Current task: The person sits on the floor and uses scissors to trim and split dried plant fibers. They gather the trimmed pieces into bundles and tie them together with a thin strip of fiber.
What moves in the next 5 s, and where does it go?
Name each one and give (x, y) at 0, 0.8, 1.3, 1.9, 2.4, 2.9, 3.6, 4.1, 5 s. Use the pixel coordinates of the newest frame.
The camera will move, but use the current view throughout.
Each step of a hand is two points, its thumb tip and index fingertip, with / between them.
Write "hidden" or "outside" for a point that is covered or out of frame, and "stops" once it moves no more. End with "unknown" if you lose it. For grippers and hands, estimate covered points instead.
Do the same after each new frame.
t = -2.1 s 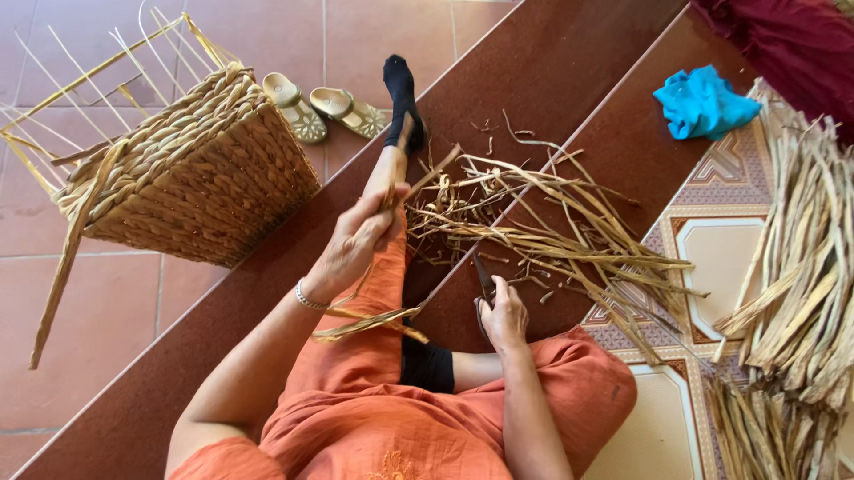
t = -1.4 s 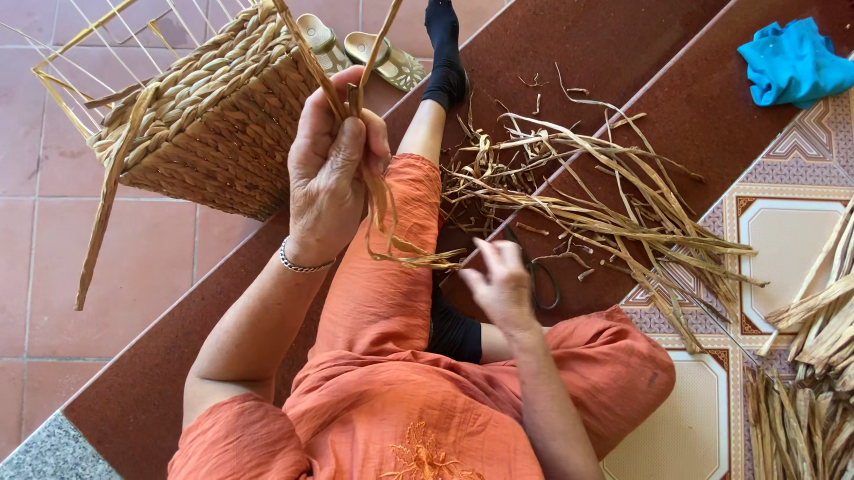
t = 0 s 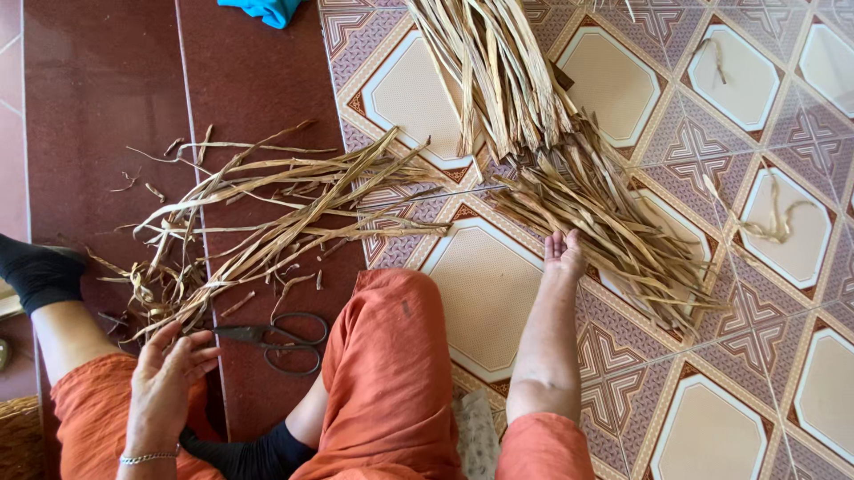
bundle of long dried fiber strips: hidden hidden (301, 232) (287, 236) (256, 242) (238, 271) (199, 416) (203, 412) (186, 412)
left hand: (181, 342)/(179, 323) (192, 360)/(194, 344) (183, 364)/(191, 350) (188, 357)/(199, 345) (273, 325)/(274, 309) (220, 259)/(242, 263) (148, 455)/(163, 442) (158, 456)/(188, 434) (205, 345)/(185, 335)
right hand: (578, 223)/(571, 229) (455, 219)/(458, 214) (342, 238)/(316, 212) (323, 207)/(320, 205) (305, 217)/(300, 213) (330, 221)/(327, 214) (240, 317)/(230, 323) (235, 326)/(227, 324) (223, 349)/(216, 348)

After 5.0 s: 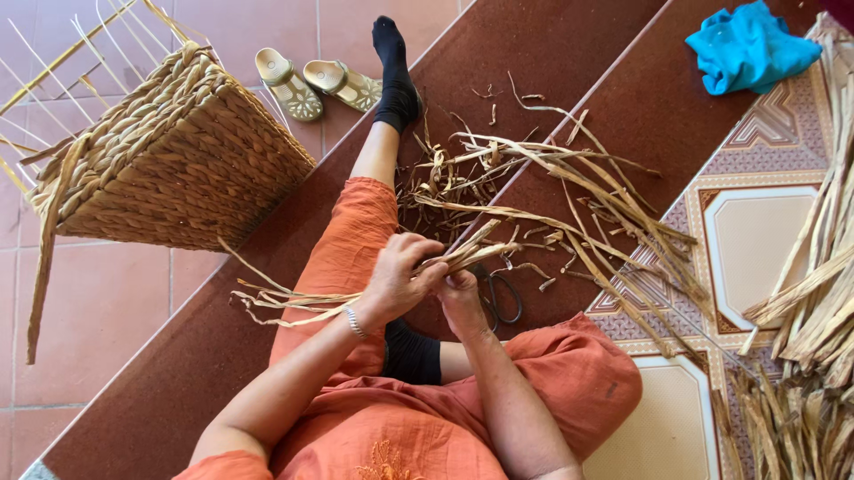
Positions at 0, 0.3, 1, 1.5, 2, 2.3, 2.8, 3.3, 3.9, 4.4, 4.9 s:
black metal scissors: (491, 287) (491, 287) (491, 287) (491, 287) (491, 287) (491, 287) (491, 287) (491, 287) (477, 279) (478, 272) (444, 275)
bundle of long dried fiber strips: (380, 287) (380, 291) (371, 289) (376, 290) (376, 289) (377, 290) (374, 285) (377, 284) (357, 277) (346, 275) (346, 281)
left hand: (442, 267)/(439, 248) (455, 261)/(453, 249) (439, 259)/(437, 250) (434, 260)/(438, 255) (437, 251)/(441, 249) (433, 256)/(436, 246) (437, 259)/(437, 251) (445, 258)/(449, 257) (426, 240)/(427, 241) (410, 237)/(410, 233) (415, 246)/(412, 236)
right hand: (430, 271)/(426, 265) (428, 276)/(426, 273) (452, 267)/(446, 259) (448, 270)/(445, 264) (439, 272)/(437, 265) (451, 267)/(448, 264) (436, 273)/(436, 266) (431, 272)/(425, 282) (477, 294)/(496, 275) (483, 286)/(499, 271) (448, 283)/(440, 256)

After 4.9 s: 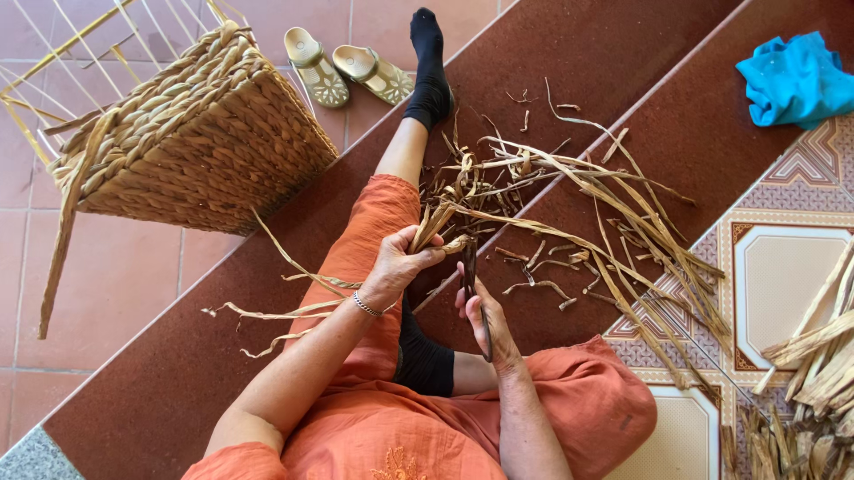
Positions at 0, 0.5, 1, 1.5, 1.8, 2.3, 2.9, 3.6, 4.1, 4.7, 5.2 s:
black metal scissors: (474, 291) (484, 292) (501, 287) (522, 311) (522, 311) (522, 311) (522, 311) (522, 311) (522, 311) (508, 280) (485, 286)
bundle of long dried fiber strips: (367, 283) (372, 283) (371, 285) (378, 292) (382, 297) (382, 303) (398, 283) (382, 230) (368, 233) (365, 239) (385, 257)
left hand: (441, 254)/(438, 244) (444, 258)/(441, 248) (440, 247)/(443, 249) (459, 269)/(463, 263) (462, 280)/(471, 274) (469, 279)/(470, 282) (479, 310)/(481, 291) (335, 167)/(355, 169) (359, 161)/(376, 167) (388, 213)/(394, 211) (424, 241)/(427, 238)
right hand: (473, 297)/(463, 266) (474, 291)/(472, 277) (496, 304)/(513, 276) (479, 281)/(473, 269) (485, 278)/(479, 274) (481, 279)/(477, 265) (514, 266)/(509, 262) (467, 300)/(460, 299) (474, 320)/(475, 284) (510, 302)/(525, 288) (489, 300)/(471, 265)

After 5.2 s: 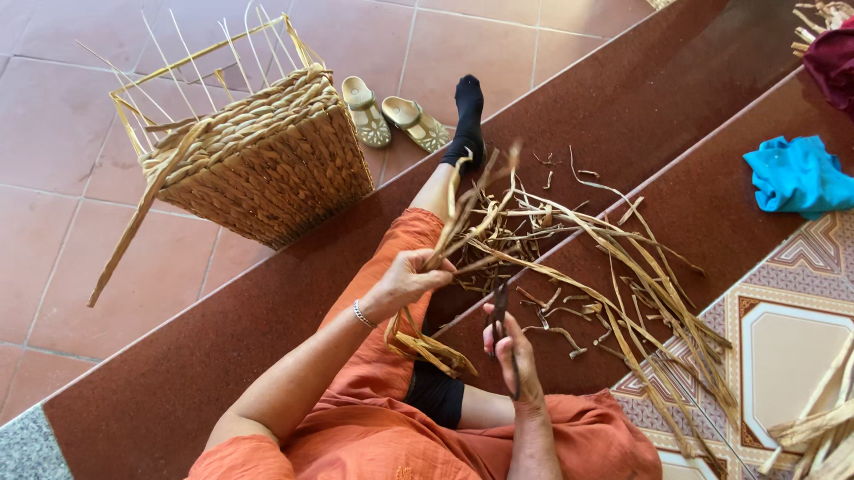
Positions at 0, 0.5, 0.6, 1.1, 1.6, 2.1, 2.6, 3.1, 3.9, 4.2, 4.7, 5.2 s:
black metal scissors: (503, 327) (498, 333) (508, 332) (511, 316) (529, 325) (524, 318) (525, 339) (516, 335) (546, 332) (564, 347) (530, 331) (514, 326)
bundle of long dried fiber strips: (411, 287) (414, 300) (415, 298) (419, 313) (413, 315) (415, 318) (410, 313) (408, 313) (408, 325) (394, 300) (388, 306) (385, 298)
left hand: (450, 277)/(452, 274) (456, 294)/(457, 291) (454, 294)/(456, 289) (466, 304)/(458, 296) (454, 299)/(461, 292) (452, 310)/(461, 306) (443, 301)/(452, 300) (444, 306)/(451, 306) (442, 324)/(449, 330) (424, 292)/(435, 291) (414, 295)/(425, 299) (403, 263)/(416, 253)
right hand: (505, 340)/(490, 307) (486, 337)/(490, 312) (493, 337)/(503, 308) (487, 319)/(518, 286) (527, 334)/(522, 299) (516, 333)/(506, 312) (529, 359)/(511, 310) (521, 348)/(503, 320) (557, 343)/(532, 312) (583, 367)/(546, 323) (549, 337)/(516, 308) (503, 337)/(522, 322)

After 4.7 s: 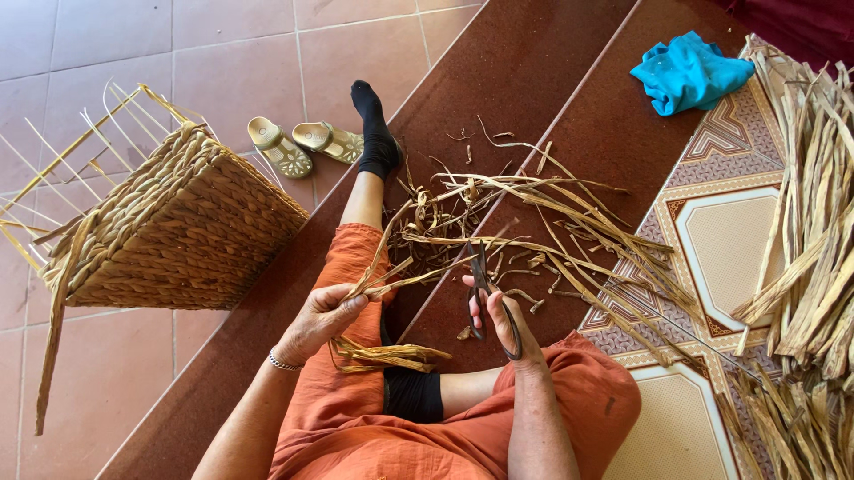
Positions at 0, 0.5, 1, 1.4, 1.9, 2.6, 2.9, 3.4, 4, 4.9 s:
black metal scissors: (486, 293) (479, 294) (495, 290) hidden hidden (485, 329) stops
bundle of long dried fiber strips: (340, 317) (337, 311) (330, 273) (367, 233) (540, 302) hidden hidden hidden hidden hidden
thin bunch of dried fiber strips: hidden hidden hidden hidden hidden hidden hidden (564, 282) (574, 257) (451, 317)
left hand: (362, 299)/(376, 298) (342, 272)/(353, 259) (314, 241)/(324, 237) (376, 232)/(387, 222) (476, 353)/(471, 292) (398, 313)/(402, 295) (389, 312)/(393, 302) (407, 315)/(414, 308) (426, 310)/(432, 304) (437, 323)/(439, 334)
right hand: (497, 292)/(467, 277) (469, 308)/(483, 288) (491, 309)/(493, 279) (411, 300)/(415, 261) (509, 328)/(520, 308) outside outside (634, 363)/(653, 343) (633, 335)/(638, 322) (503, 349)/(504, 322)

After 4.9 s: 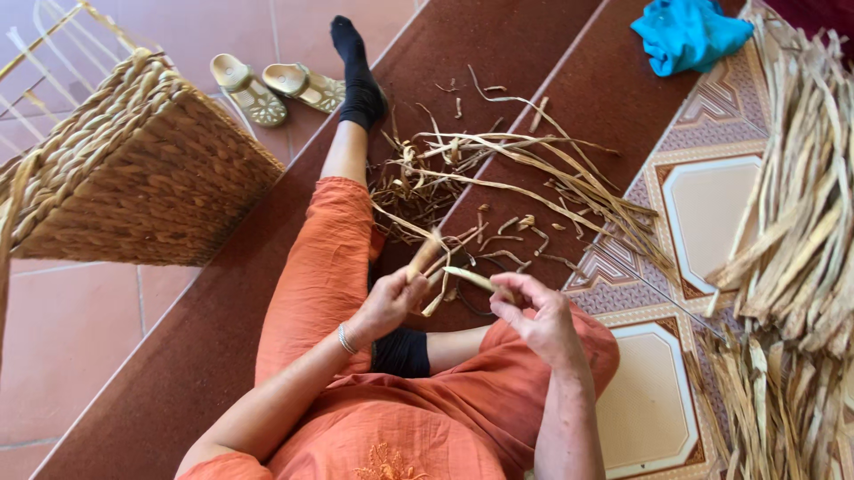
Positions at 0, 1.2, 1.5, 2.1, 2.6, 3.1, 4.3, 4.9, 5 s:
black metal scissors: (475, 284) (475, 284) (469, 267) (467, 260) (438, 290) (445, 288) (456, 294) (501, 288) (537, 299)
thin bunch of dried fiber strips: (438, 273) (398, 316) (369, 319) (339, 290) (395, 314) (390, 315) (367, 320) (388, 313) (411, 296)
left hand: (425, 279)/(427, 290) (413, 269)/(420, 270) (346, 238)/(355, 239) (290, 198)/(299, 207) (400, 250)/(403, 252) (405, 258)/(407, 257) (411, 264)/(415, 258) (452, 325)/(452, 304) (466, 370)/(475, 331)
right hand: (492, 304)/(494, 278) (423, 254)/(422, 245) (481, 278)/(486, 263) (469, 277)/(484, 258) (441, 302)/(427, 266) (441, 292)/(434, 271) (454, 293)/(438, 285) (479, 282)/(492, 266) (510, 286)/(524, 268)

